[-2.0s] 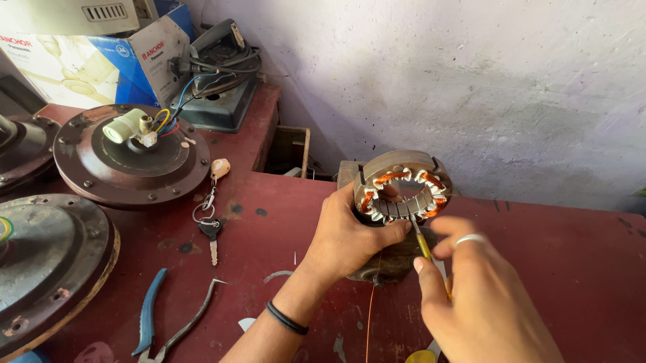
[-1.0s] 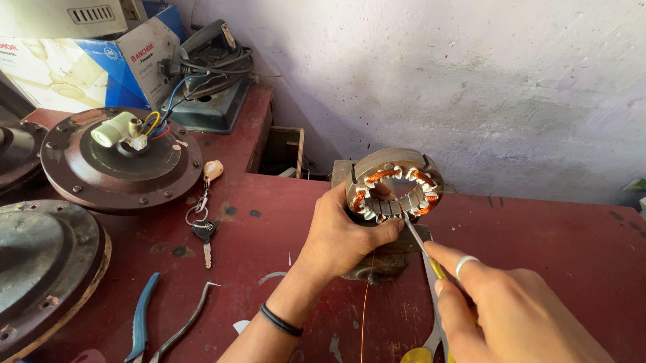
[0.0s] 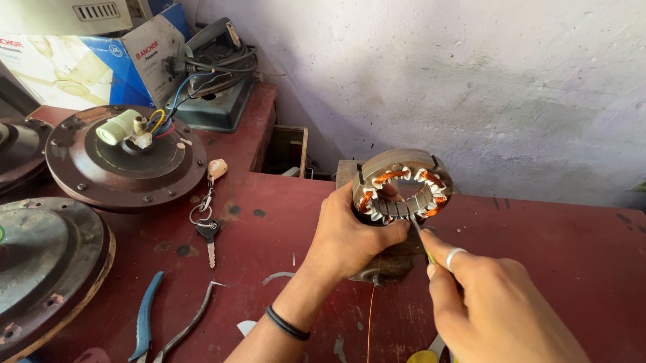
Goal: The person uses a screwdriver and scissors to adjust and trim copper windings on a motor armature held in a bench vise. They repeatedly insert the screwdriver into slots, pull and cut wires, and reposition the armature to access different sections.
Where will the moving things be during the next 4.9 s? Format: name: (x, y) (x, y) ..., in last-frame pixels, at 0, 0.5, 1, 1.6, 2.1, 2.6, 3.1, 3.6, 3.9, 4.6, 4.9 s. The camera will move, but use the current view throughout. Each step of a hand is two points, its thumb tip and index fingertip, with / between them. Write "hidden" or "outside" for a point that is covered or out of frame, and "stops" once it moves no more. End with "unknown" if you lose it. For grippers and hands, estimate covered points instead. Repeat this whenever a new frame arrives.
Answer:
yellow-handled screwdriver: (431, 258) (416, 231) (423, 269) (425, 270) (424, 273) (435, 276) (440, 271) (441, 273) (421, 267) (409, 274) (411, 301)
left hand: (405, 228)/(392, 198) (402, 232)/(392, 199) (392, 233)/(399, 197) (379, 234)/(397, 199) (385, 231)/(397, 199) (396, 228)/(397, 200) (396, 229)/(392, 200) (398, 232)/(394, 198) (393, 234)/(395, 197) stops
right hand: (438, 273)/(426, 236) (439, 279)/(429, 243) (424, 281)/(415, 245) (431, 281)/(418, 251) (427, 285)/(414, 254) (441, 293)/(427, 265) (449, 284)/(434, 252) (441, 283)/(426, 259) (424, 280)/(418, 263) (400, 272)/(404, 252) (392, 265)/(398, 250)

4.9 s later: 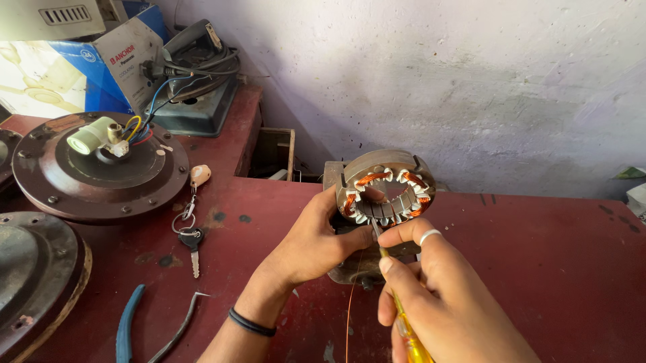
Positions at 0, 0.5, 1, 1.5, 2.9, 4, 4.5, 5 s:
yellow-handled screwdriver: (398, 305) (388, 301) (408, 290) (415, 271) (490, 283) stops
loose strand of copper wire: (349, 308) (349, 308) (349, 308) (349, 308) (349, 308) (438, 286) (390, 279) (379, 279)
left hand: (376, 236)/(379, 199) (379, 223)/(380, 199) (373, 225)/(380, 199) (380, 232)/(375, 202) (383, 231)/(378, 201) stops
right hand: (379, 268)/(385, 252) (373, 254)/(376, 253) (394, 303)/(397, 282) (413, 288)/(407, 259) (382, 290)/(362, 261) (436, 226)/(423, 205) (405, 228)/(383, 201) (404, 229)/(378, 194)

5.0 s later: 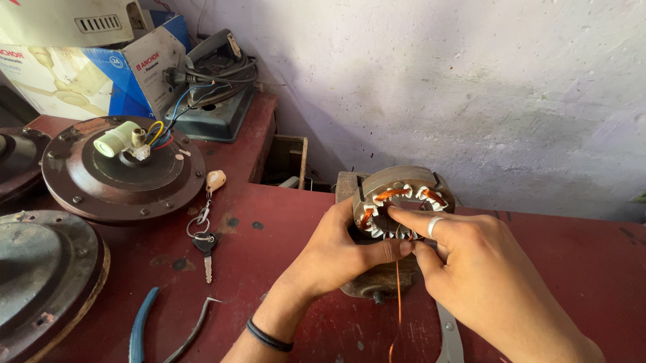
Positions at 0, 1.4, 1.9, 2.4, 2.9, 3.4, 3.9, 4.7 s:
loose strand of copper wire: (399, 294) (397, 298) (400, 288) (390, 310) (394, 313) (386, 329) (389, 317) (393, 312)
left hand: (404, 247)/(402, 210) (393, 245)/(394, 200) (398, 246)/(394, 207) (392, 242)/(395, 205) (389, 234)/(389, 194) (367, 228)/(391, 206) (347, 228)/(390, 197) (339, 225)/(378, 184)
right hand: (421, 243)/(395, 206) (405, 245)/(390, 205) (408, 305)/(417, 294) (390, 281)/(393, 279) (390, 278)/(391, 271) (383, 272)/(382, 261) (391, 266)/(388, 249) (395, 249)/(396, 231)

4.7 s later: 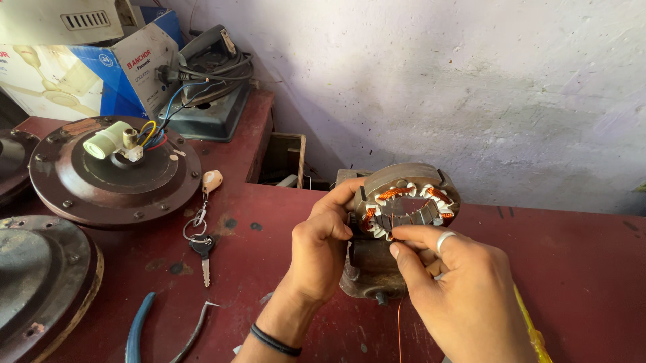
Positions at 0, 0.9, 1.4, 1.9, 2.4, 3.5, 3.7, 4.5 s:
loose strand of copper wire: (399, 315) (391, 322) (398, 296) (393, 285) (397, 294) (395, 298) (397, 298) (375, 329)
left hand: (342, 227)/(381, 183) (358, 229)/(386, 207) (402, 235)/(398, 213) (405, 245)/(394, 211) (413, 246)/(395, 211) (410, 248)/(399, 217) (409, 248)/(398, 211) (402, 247)/(396, 213)
right hand: (399, 250)/(400, 231) (391, 272)/(390, 260) (429, 251)/(431, 221) (387, 298)/(404, 301) (403, 329)/(408, 331) (409, 343)/(423, 348) (418, 352)/(429, 355) (414, 244)/(407, 205)

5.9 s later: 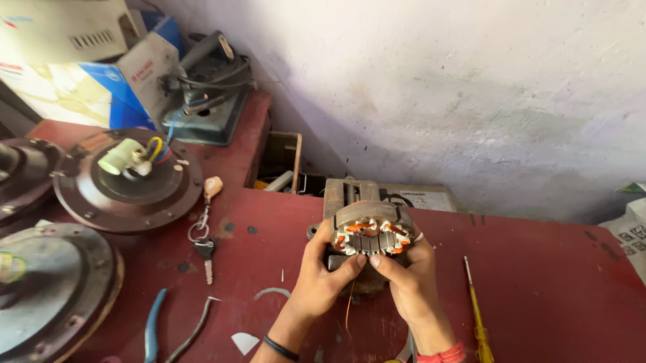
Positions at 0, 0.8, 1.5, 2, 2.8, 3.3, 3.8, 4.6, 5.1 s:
left hand: (361, 261)/(357, 230) (352, 225)/(360, 225) (357, 222)/(362, 226) (366, 220)/(366, 220) (362, 229)/(361, 226) (375, 271)/(367, 224) (380, 270)/(373, 229) (381, 273)/(373, 235) (380, 270)/(376, 236)
right hand: (375, 259)/(378, 224) (383, 277)/(386, 237) (376, 270)/(373, 238) (386, 264)/(378, 235) (394, 259)/(387, 235) (384, 260)/(379, 232) (389, 270)/(373, 233) (390, 263)/(374, 240) (390, 266)/(379, 249)

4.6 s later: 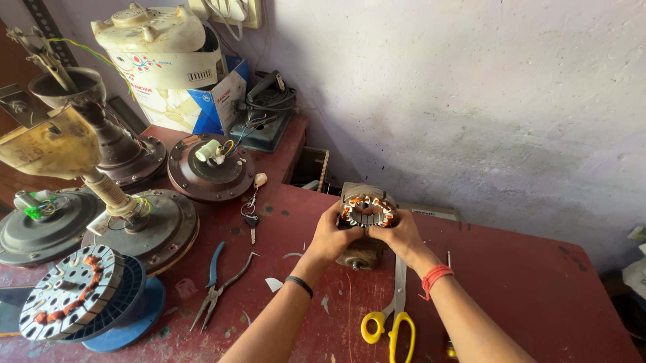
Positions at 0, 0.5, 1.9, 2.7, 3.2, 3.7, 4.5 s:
loose strand of copper wire: (344, 283) (344, 283) (344, 283) (344, 283) (344, 283) (344, 283) (340, 310)
left hand: (361, 231)/(361, 209) (361, 230)/(364, 211) (364, 232)/(361, 213) (365, 240)/(339, 205) unknown
right hand: (371, 229)/(363, 215) (371, 233)/(367, 223) (374, 230)/(374, 224) (376, 228)/(381, 210) (374, 232)/(390, 210) (376, 234)/(390, 216) (377, 236)/(396, 229)

